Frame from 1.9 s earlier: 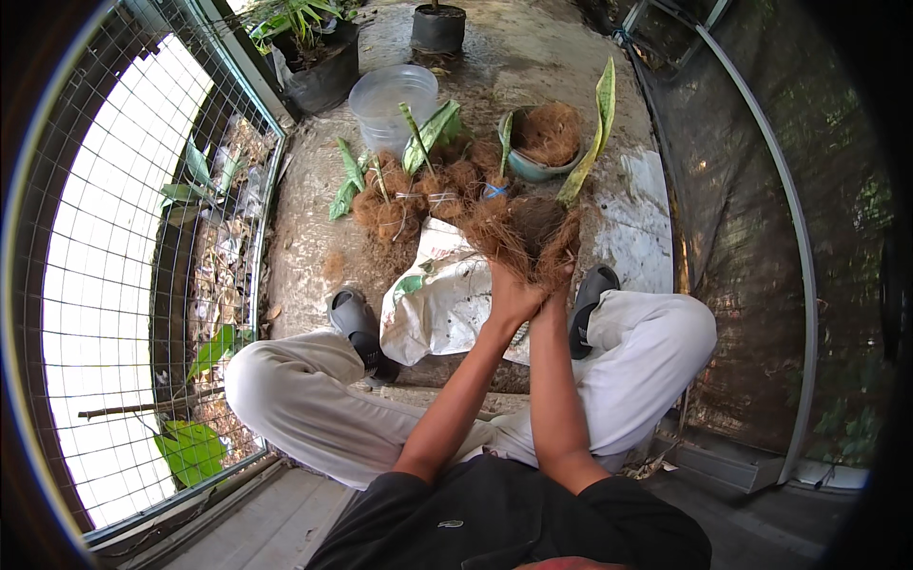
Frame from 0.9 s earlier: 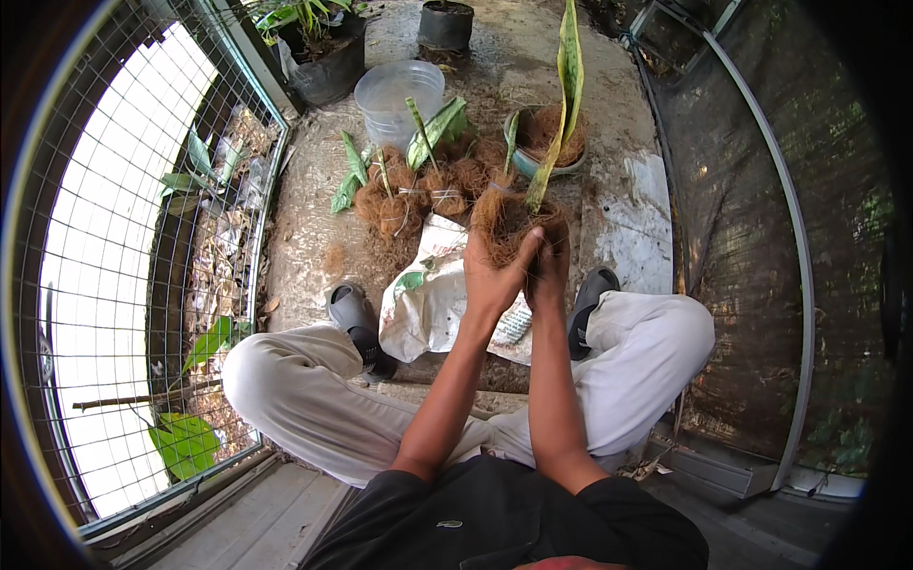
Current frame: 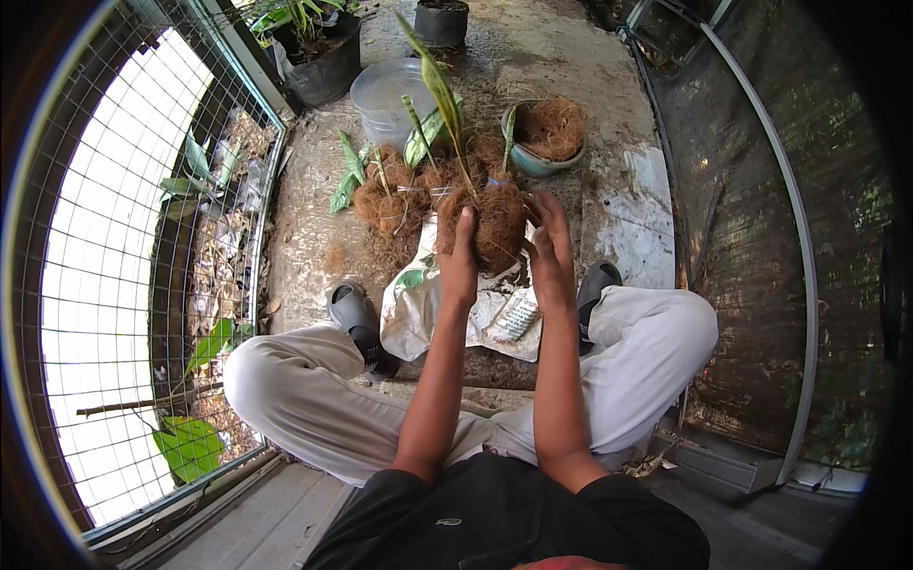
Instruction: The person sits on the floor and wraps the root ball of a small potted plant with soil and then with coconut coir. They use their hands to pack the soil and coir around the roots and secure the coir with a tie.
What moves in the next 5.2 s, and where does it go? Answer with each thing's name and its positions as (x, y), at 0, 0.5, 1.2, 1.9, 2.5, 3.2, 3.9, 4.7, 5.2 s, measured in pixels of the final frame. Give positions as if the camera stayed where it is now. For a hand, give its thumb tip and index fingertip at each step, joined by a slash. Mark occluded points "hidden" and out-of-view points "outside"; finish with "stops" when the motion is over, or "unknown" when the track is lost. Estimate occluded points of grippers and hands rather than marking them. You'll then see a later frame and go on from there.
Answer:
snake plant with coir-wrapped root ball: (486, 227) (515, 246) (518, 247) (537, 242) (512, 244) (522, 250) (518, 253) (524, 255) (516, 255)
left hand: (466, 211)/(463, 195) (524, 253)/(520, 222) (513, 240)/(509, 212) (472, 239)/(454, 192) (533, 276)/(503, 216) (513, 237)/(503, 242) (511, 240)/(508, 217) (524, 245)/(521, 239) (525, 241)/(517, 231)
right hand: (544, 231)/(542, 188) (521, 244)/(526, 213) (526, 232)/(522, 212) (572, 227)/(544, 213) (537, 226)/(518, 220) (549, 233)/(525, 223) (541, 229)/(522, 224) stops

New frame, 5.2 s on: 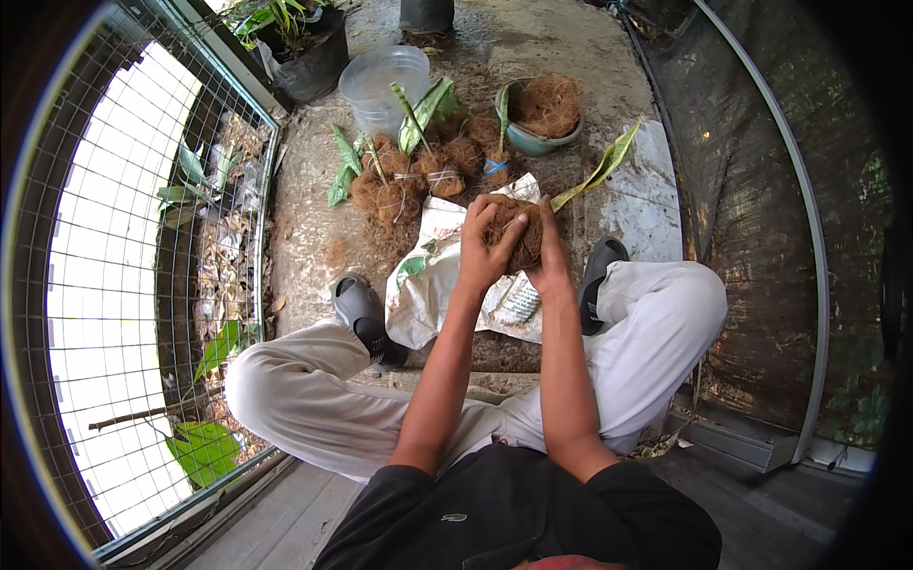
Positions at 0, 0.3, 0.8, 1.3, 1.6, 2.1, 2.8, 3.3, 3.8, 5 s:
snake plant with coir-wrapped root ball: (516, 235) (515, 234) (505, 236) (497, 235) (503, 237) (508, 240) (516, 244) (526, 247) (478, 223) (522, 238)
left hand: (524, 220)/(515, 210) (509, 213)/(501, 210) (492, 206)/(471, 185) (513, 260)/(482, 190) (514, 266)/(496, 204) (520, 274)/(514, 205) (526, 278)/(526, 220) (538, 286)/(541, 221) (491, 219)/(472, 185) (553, 238)/(540, 216)
right hand: (541, 203)/(519, 204) (526, 210)/(517, 204) (528, 205)/(512, 201) (505, 215)/(499, 207) (508, 220)/(503, 211) (502, 234)/(500, 217) (506, 236)/(505, 200) (510, 234)/(517, 191) (553, 200)/(541, 183) (538, 221)/(526, 209)

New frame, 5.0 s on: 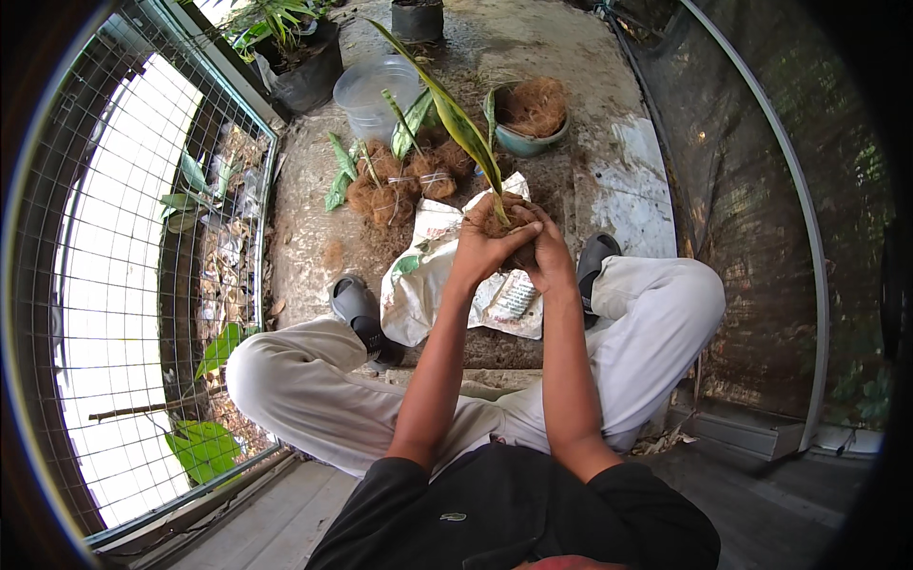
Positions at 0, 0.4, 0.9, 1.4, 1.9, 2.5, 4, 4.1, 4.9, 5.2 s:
snake plant with coir-wrapped root ball: (506, 228) (504, 228) (516, 225) (522, 223) (614, 198) (633, 221) (501, 178) (492, 180) (584, 195) (616, 218)
left hand: (535, 225)/(522, 205) (501, 207)/(503, 197) (531, 204)/(531, 196) (518, 188)/(520, 183) (607, 147)/(618, 142) (625, 174)/(634, 175) (477, 150)/(500, 145) (466, 148)/(490, 143) (586, 174)/(586, 178) (624, 205)/(625, 211)
right hand: (521, 210)/(510, 201) (544, 198)/(517, 196) (540, 202)/(535, 193) (520, 217)/(533, 181) (693, 221)/(663, 193) (687, 303)/(681, 301) (710, 239)/(712, 241) (715, 235)/(717, 237) (689, 253)/(690, 257) (676, 259)/(674, 265)

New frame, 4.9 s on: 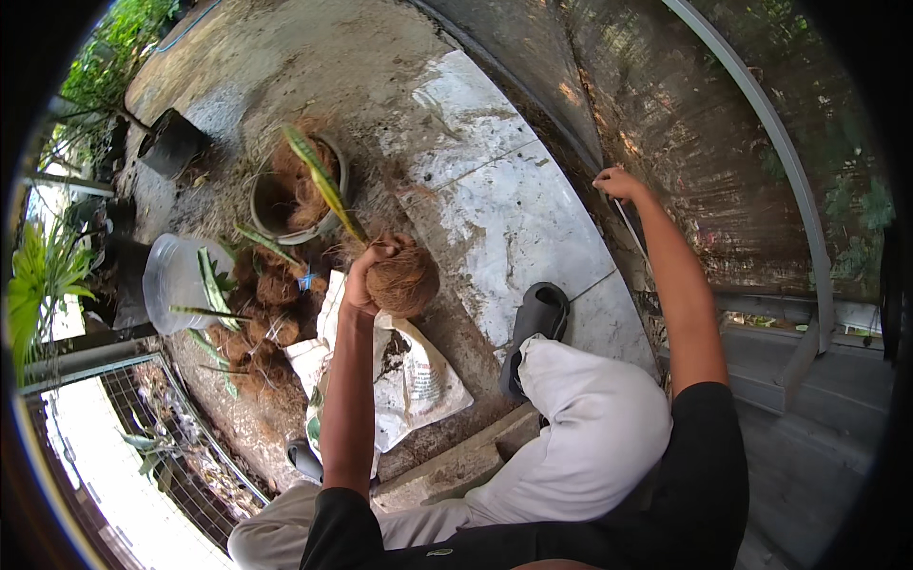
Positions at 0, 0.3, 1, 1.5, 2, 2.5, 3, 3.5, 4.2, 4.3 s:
snake plant with coir-wrapped root ball: (399, 276) (470, 235) (502, 185) (507, 186) (413, 232) (363, 275) (322, 308) (221, 417) (252, 463) (271, 467)
thin white plastic tie: hidden hidden hidden (555, 154) (455, 220) (462, 213) (392, 227) (234, 324) (232, 459) (262, 448)
left hand: (385, 248)/(390, 249) (471, 210)/(478, 214) (495, 167)/(499, 172) (501, 168)/(506, 175) (403, 217)/(410, 219) (356, 259)/(362, 251) (328, 298)/(331, 272) (211, 414)/(199, 344) (242, 455)/(239, 426) (268, 456)/(265, 430)
right hand: (592, 184)/(596, 183) (581, 188)/(584, 191) (550, 183)/(551, 175) (554, 162)/(556, 167) (475, 227)/(471, 228) (457, 213)/(461, 211) (396, 224)/(402, 218) (231, 331)/(248, 304) (230, 469)/(236, 447) (263, 459)/(274, 441)

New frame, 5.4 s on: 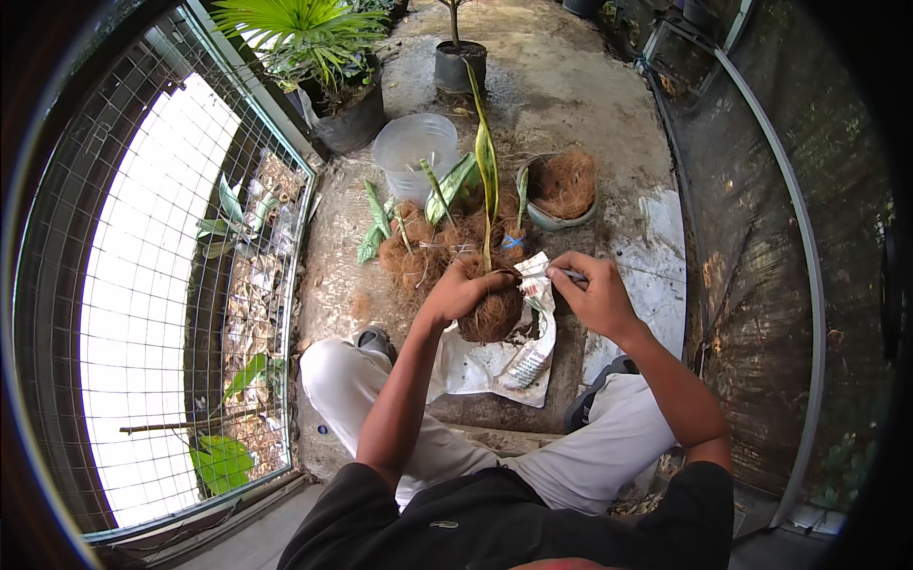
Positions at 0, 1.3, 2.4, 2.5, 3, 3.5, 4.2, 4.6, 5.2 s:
snake plant with coir-wrapped root ball: (488, 302) (473, 257) (497, 318) (501, 323) (503, 318) (493, 289) (482, 274) (479, 273) (479, 295)
thin white plastic tie: (544, 275) (476, 292) (476, 304) (486, 313) (493, 314) (494, 291) (475, 284) (463, 280) (473, 292)
left hand: (502, 281)/(507, 273) (472, 220)/(474, 222) (494, 280)/(511, 272) (507, 294)/(518, 275) (515, 285)/(520, 279) (494, 253)/(496, 250) (464, 237)/(473, 244) (452, 237)/(468, 241) (487, 257)/(491, 252)
right hand: (553, 270)/(554, 268) (476, 331)/(473, 342) (533, 276)/(525, 284) (535, 270)/(529, 280) (532, 278)/(534, 296) (502, 314)/(506, 326) (480, 321)/(479, 340) (482, 316)/(487, 330) (532, 279)/(531, 295)

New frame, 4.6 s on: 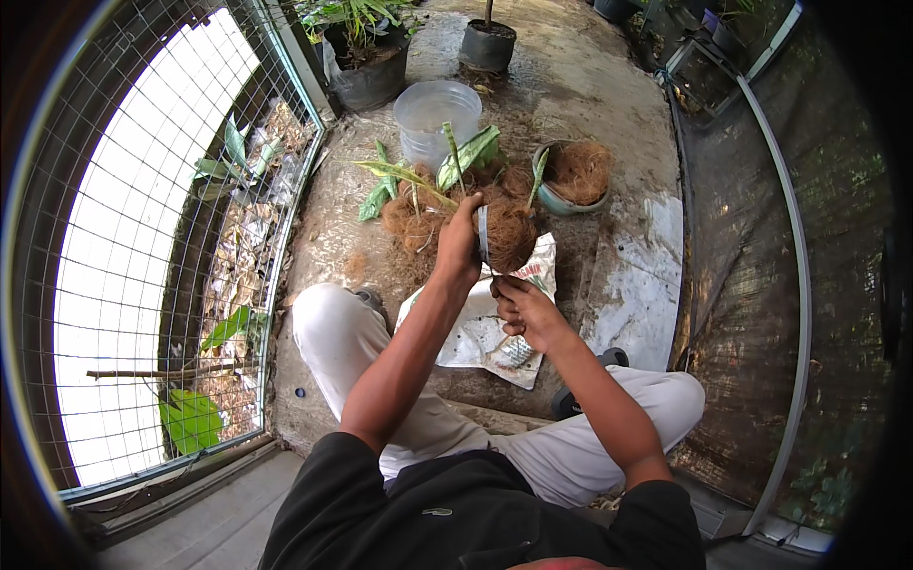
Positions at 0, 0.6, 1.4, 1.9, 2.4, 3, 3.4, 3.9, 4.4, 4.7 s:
snake plant with coir-wrapped root ball: (499, 235) (501, 255) (532, 252) (540, 250) (553, 258) (529, 259) (513, 249) (514, 240) (530, 244) (537, 247)
thin white plastic tie: (484, 239) (494, 252) (536, 250) (539, 249) (542, 250) (506, 241) (509, 243) (525, 242) (534, 245) (533, 244)
left hand: (478, 194)/(492, 202) (516, 216)/(518, 214) (527, 208)/(526, 213) (511, 200)/(523, 231) (515, 206)/(544, 246) (499, 189)/(527, 212) (504, 192)/(502, 228) (504, 200)/(494, 201) (507, 195)/(513, 220) (510, 199)/(523, 238)
right hand: (499, 279)/(502, 294) (555, 247)/(553, 262) (524, 267)/(514, 287) (527, 260)/(518, 283) (518, 264)/(522, 300) (555, 237)/(551, 248) (586, 221)/(585, 247) (560, 242)/(547, 260) (521, 261)/(512, 284) (509, 264)/(506, 290)

